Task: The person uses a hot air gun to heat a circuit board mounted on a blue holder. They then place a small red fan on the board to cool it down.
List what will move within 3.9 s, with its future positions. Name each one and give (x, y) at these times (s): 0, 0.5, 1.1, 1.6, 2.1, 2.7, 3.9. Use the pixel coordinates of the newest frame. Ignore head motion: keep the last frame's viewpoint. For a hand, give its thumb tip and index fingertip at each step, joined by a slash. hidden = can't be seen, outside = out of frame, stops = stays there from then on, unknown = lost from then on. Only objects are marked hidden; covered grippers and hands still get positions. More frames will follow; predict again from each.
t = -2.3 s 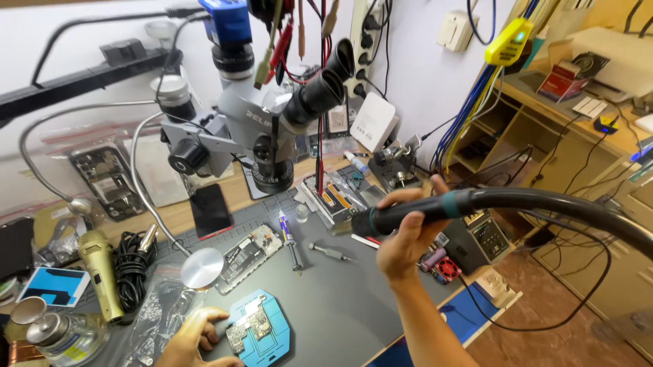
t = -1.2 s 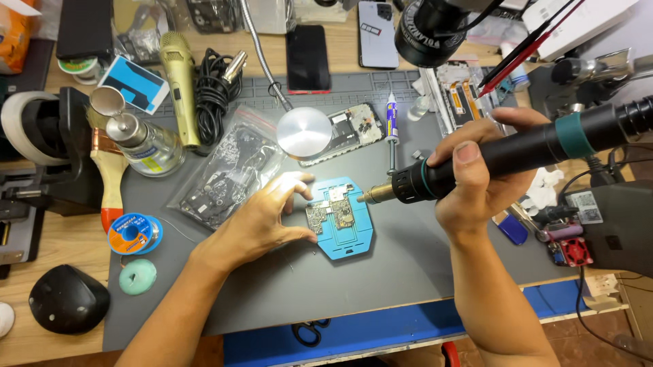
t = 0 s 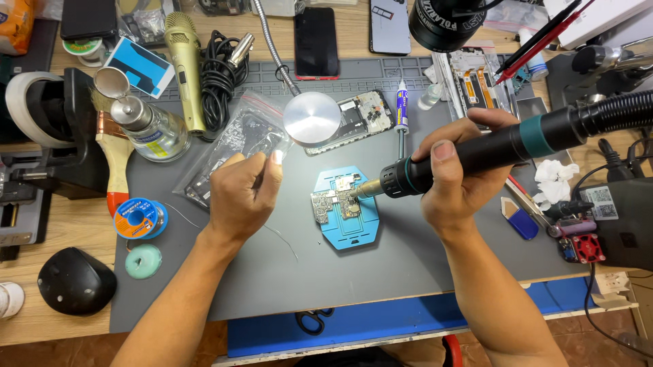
left hand: (273, 157)/(251, 192) (304, 180)/(284, 192) (341, 255)/(332, 180) (292, 172)/(294, 165) (276, 150)/(283, 148) (284, 160)/(281, 180) (307, 185)/(300, 183)

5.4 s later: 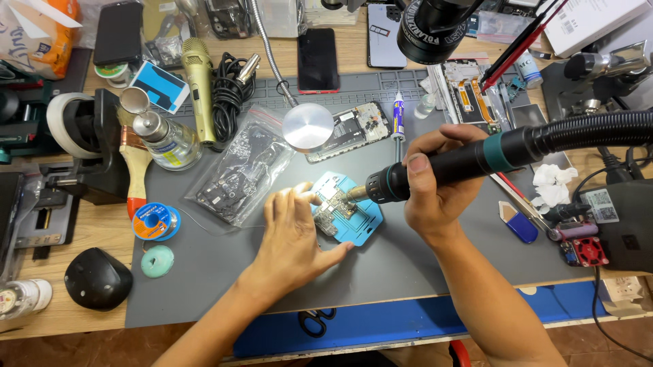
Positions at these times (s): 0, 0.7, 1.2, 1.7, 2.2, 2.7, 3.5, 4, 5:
left hand: (349, 248)/(317, 209) (306, 237)/(316, 194) (321, 245)/(321, 195) (340, 248)/(316, 196) (344, 246)/(312, 196) (331, 239)/(325, 173) (336, 245)/(323, 170) (318, 222)/(311, 205) (315, 222)/(312, 218)
right hand: (417, 154)/(446, 129) (408, 161)/(436, 135) (407, 162)/(434, 136) (407, 162)/(434, 136) (411, 159)/(438, 133) (412, 158)/(439, 130) (413, 153)/(442, 126) stops

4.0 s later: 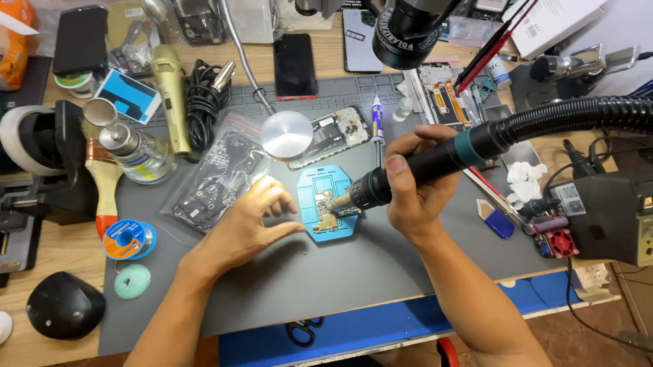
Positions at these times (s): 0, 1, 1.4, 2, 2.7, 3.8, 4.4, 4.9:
left hand: (302, 230)/(294, 213) (299, 231)/(296, 227) (277, 205)/(280, 201) (280, 206)/(284, 197) (280, 206)/(285, 197) (284, 200)/(285, 194) stops

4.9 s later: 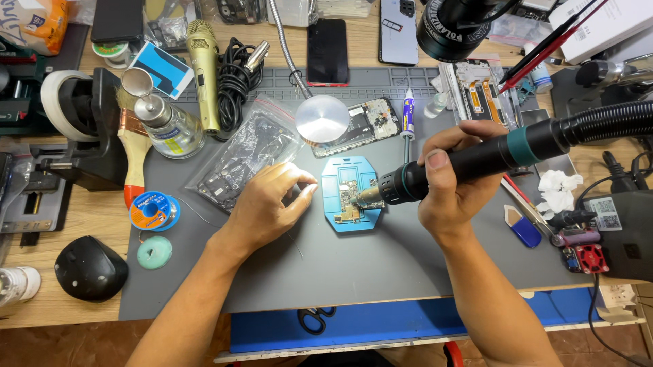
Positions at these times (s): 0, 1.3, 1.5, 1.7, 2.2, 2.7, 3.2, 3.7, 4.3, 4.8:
left hand: (311, 188)/(313, 182) (310, 186)/(313, 183) (309, 186)/(312, 181) (309, 185)/(312, 180) (309, 185)/(312, 182) (306, 187)/(310, 182) (307, 201)/(305, 201) (286, 173)/(283, 172) (291, 168)/(289, 168) (287, 164)/(285, 165)

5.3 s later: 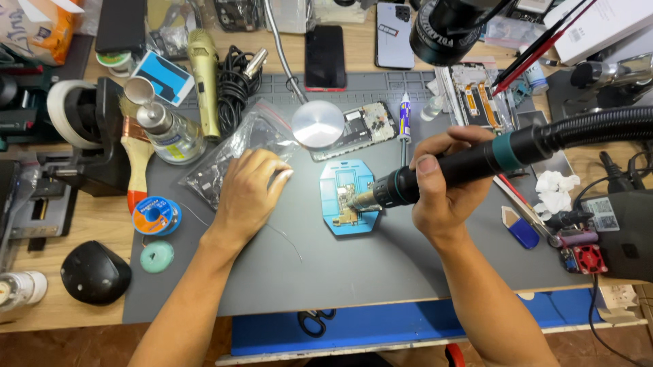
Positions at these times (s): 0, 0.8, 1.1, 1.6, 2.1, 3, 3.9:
left hand: (290, 171)/(287, 171) (278, 166)/(287, 168) (285, 144)/(289, 140) (296, 160)/(299, 156) (323, 197)/(337, 168) (322, 195)/(329, 171) (333, 229)/(331, 165)

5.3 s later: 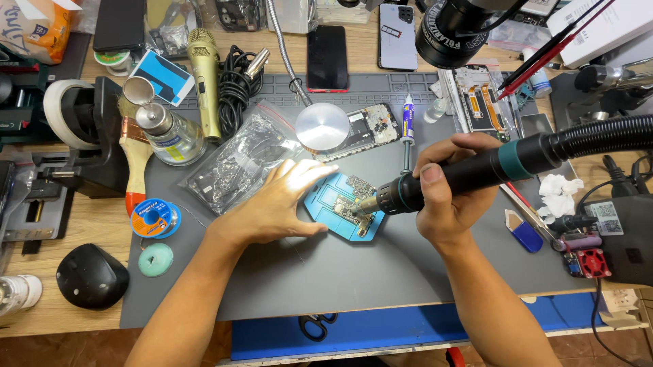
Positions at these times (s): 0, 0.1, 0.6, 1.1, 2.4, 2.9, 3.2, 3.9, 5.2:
left hand: (329, 232)/(337, 172) (322, 231)/(335, 170) (324, 229)/(331, 168) (323, 231)/(334, 170) (332, 242)/(336, 168) (331, 252)/(324, 159) (318, 243)/(323, 166) (334, 262)/(348, 168) (338, 262)/(340, 165)

